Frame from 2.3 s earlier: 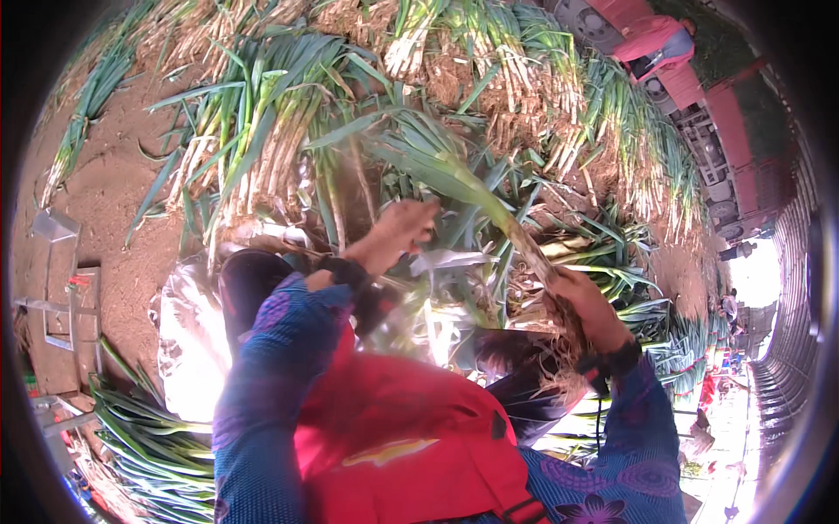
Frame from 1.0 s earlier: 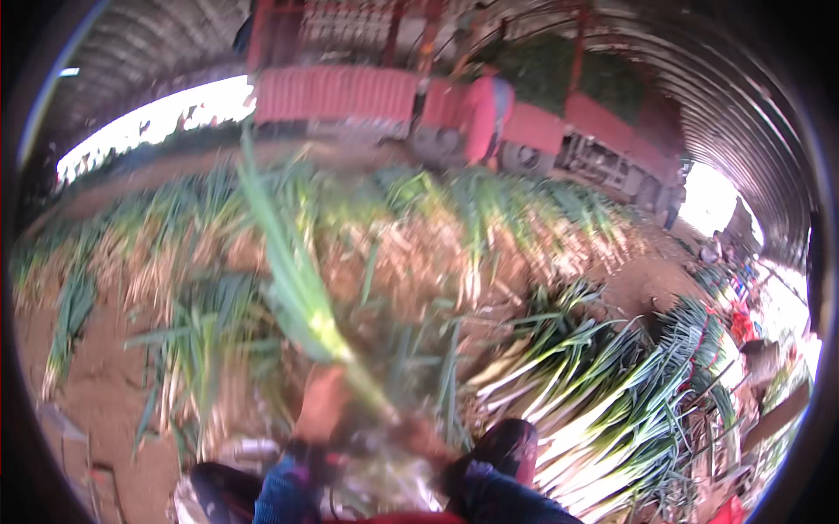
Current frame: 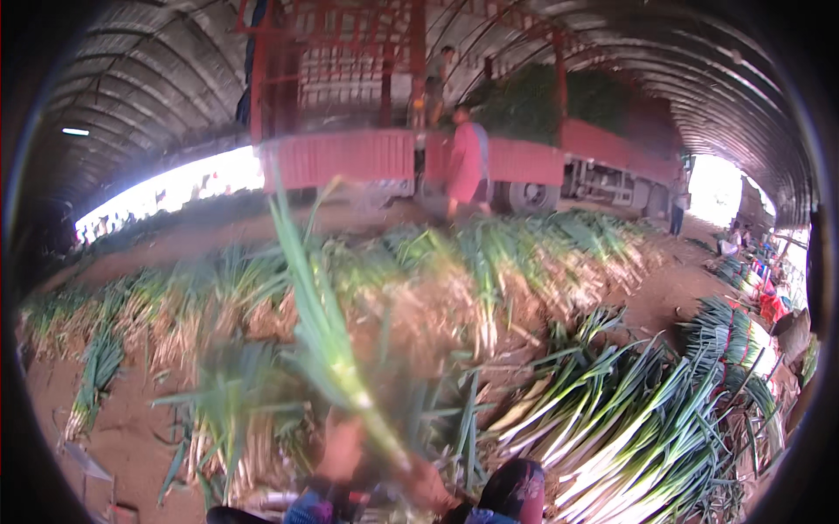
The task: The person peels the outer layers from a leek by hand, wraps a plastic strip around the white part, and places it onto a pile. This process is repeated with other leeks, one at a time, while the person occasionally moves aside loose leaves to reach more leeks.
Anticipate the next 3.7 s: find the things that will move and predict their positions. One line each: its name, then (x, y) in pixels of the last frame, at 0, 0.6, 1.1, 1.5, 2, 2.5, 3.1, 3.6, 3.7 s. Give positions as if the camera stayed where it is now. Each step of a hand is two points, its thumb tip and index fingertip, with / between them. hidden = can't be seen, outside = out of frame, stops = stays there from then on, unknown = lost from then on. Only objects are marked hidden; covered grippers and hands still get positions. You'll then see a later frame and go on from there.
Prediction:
large leek with green leaves and white stalk: (354, 390) (369, 396) (360, 386) (351, 387) (354, 393) (357, 392) (309, 440) (267, 419) (253, 420)
left hand: (366, 417)/(362, 399) (384, 419)/(396, 421) (376, 462)/(381, 460) (371, 420)/(353, 406) (373, 434)/(365, 431) (413, 457)/(406, 449) (282, 406)/(289, 410) (217, 393)/(233, 398) (199, 393)/(216, 398)
right hand: (400, 472)/(404, 455) (408, 466)/(394, 482) (394, 466)/(387, 472) (384, 466)/(387, 461) (386, 464)/(395, 461) (395, 460)/(394, 445) (374, 473)/(367, 467) (523, 396)/(512, 399) (545, 388)/(535, 391)

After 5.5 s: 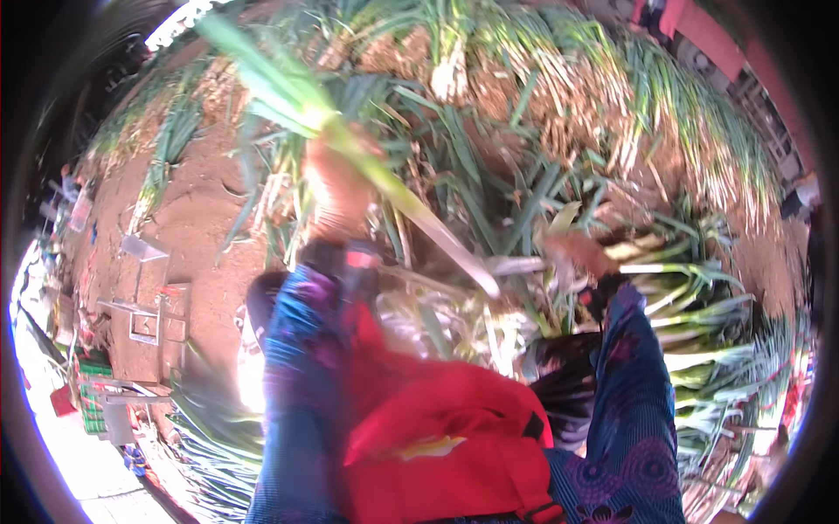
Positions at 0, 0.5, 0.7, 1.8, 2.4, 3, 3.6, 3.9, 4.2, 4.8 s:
large leek with green leaves and white stalk: (357, 155) (480, 178) (496, 194) (557, 225) (556, 223) (562, 228) (567, 222) (565, 216) (565, 225) (612, 220)
left hand: (321, 125)/(350, 123) (464, 156)/(486, 155) (482, 168)/(506, 169) (550, 222)/(557, 211) (542, 223)/(548, 213) (551, 224)/(559, 214) (562, 219)/(567, 213) (555, 208)/(564, 212) (563, 219)/(562, 230) (516, 242)/(508, 247)
right hand: (549, 247)/(550, 244) (510, 234)/(511, 209) (508, 233)/(511, 215) (570, 204)/(562, 196) (564, 205)/(567, 201) (571, 205)/(571, 200) (591, 201)/(587, 188) (593, 192)/(584, 181) (592, 205)/(586, 185) (647, 201)/(630, 184)

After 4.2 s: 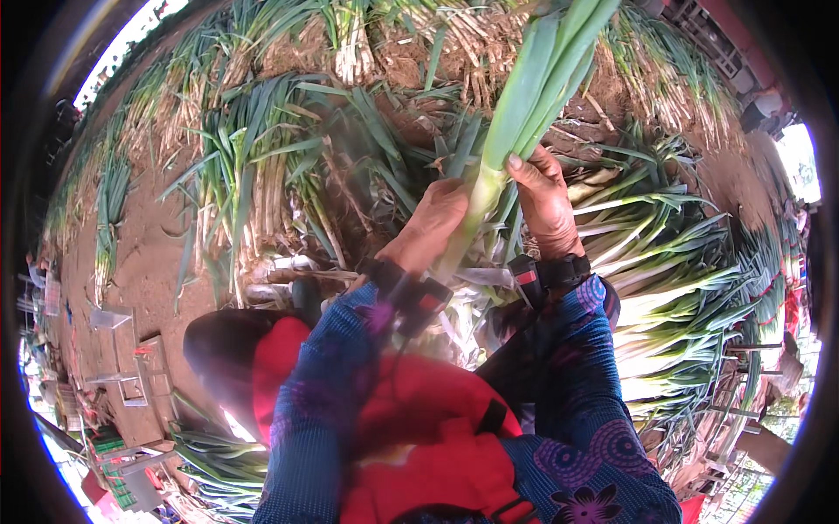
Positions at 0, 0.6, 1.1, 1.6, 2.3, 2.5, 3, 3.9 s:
large leek with green leaves and white stalk: (486, 190) (539, 174) (525, 173) (521, 177) (538, 179) (528, 173) (502, 194) (537, 197)
left hand: (484, 182)/(489, 195) (447, 216)/(442, 222) (512, 213)/(508, 178) (505, 211)/(495, 198) (425, 240)/(427, 222) (493, 219)/(491, 196) (479, 225)/(476, 216) (477, 206)/(488, 207)
right hand: (512, 160)/(500, 138) (581, 142)/(556, 125) (565, 132)/(538, 121) (551, 136)/(533, 130) (572, 144)/(561, 136) (566, 138)/(544, 126) (527, 155)/(517, 141) (604, 163)/(561, 144)

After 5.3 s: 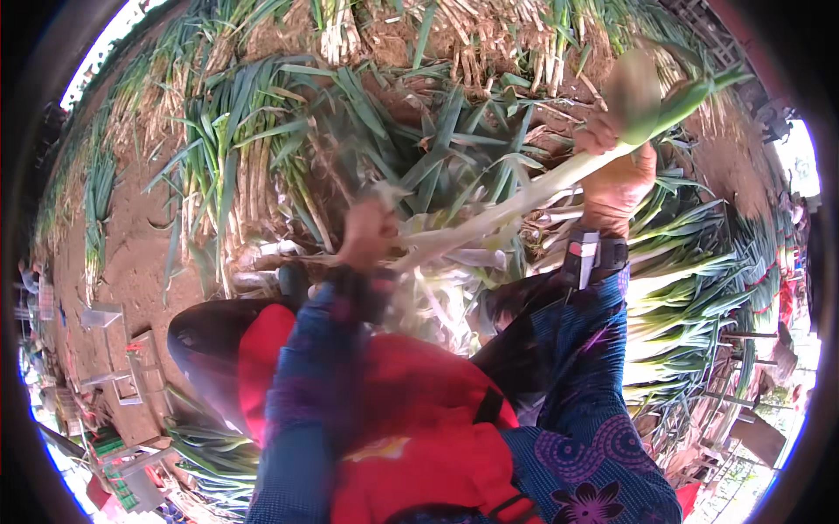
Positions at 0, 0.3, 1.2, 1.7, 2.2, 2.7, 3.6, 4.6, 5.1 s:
large leek with green leaves and white stalk: (577, 168) (609, 179) (532, 162) (529, 158) (612, 160) (553, 160) (531, 154) (510, 155) (519, 156)
left hand: (382, 200)/(385, 200) (287, 225)/(285, 231) (475, 223)/(474, 216) (469, 197)/(467, 203) (310, 228)/(304, 221) (494, 209)/(498, 169) (501, 193)/(493, 174) (471, 204)/(478, 194) (435, 193)/(436, 179)
right hand: (654, 145)/(628, 120) (681, 166)/(664, 146) (580, 129)/(556, 119) (582, 128)/(563, 119) (665, 154)/(645, 140) (621, 127)/(603, 112) (574, 118)/(560, 103) (550, 121)/(543, 106) (527, 113)/(519, 122)

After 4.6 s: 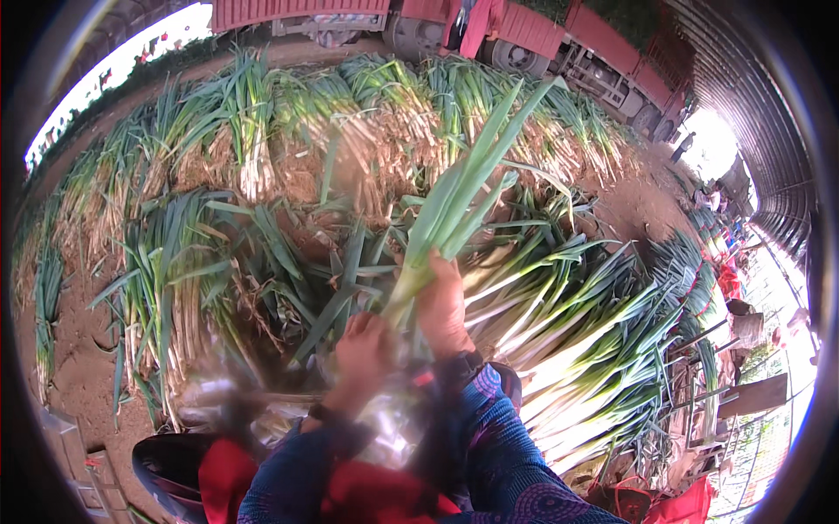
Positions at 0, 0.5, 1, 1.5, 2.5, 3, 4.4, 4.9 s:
large leek with green leaves and white stalk: (406, 291) (413, 291) (446, 291) (455, 304) (457, 301) (462, 308) (447, 314) (445, 309)
left hand: (382, 338)/(385, 328) (348, 335)/(345, 325) (241, 357)/(234, 353) (169, 363)/(165, 362) (339, 369)/(339, 361) (313, 363)/(316, 359) (351, 421)/(355, 416) (354, 403)/(347, 400)
right hand: (434, 254)/(428, 240) (416, 251)/(411, 259) (481, 238)/(474, 249) (549, 246)/(537, 250) (542, 242)/(528, 244) (558, 245)/(532, 246) (515, 224)/(480, 221) (526, 228)/(485, 219)

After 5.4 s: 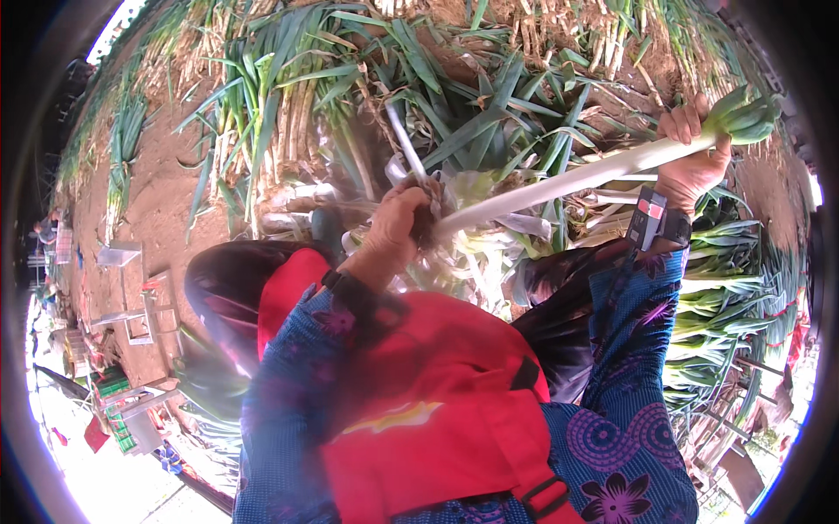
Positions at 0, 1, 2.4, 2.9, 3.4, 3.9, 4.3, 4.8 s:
large leek with green leaves and white stalk: (623, 164) (610, 159) (607, 153) (604, 154) (737, 277) hidden hidden hidden
left hand: (430, 198)/(440, 187) (452, 222)/(445, 209) (436, 210)/(445, 192) (361, 256)/(364, 228) (296, 167)/(315, 179) (385, 276)/(394, 254) (352, 180)/(350, 178) (363, 244)/(376, 235)
right hand: (732, 145)/(700, 102) (698, 119)/(677, 119) (691, 118)/(667, 109) (692, 127)/(671, 121) (805, 281)/(795, 278) (721, 228)/(715, 228) (529, 69)/(525, 80) (370, 160)/(370, 159)

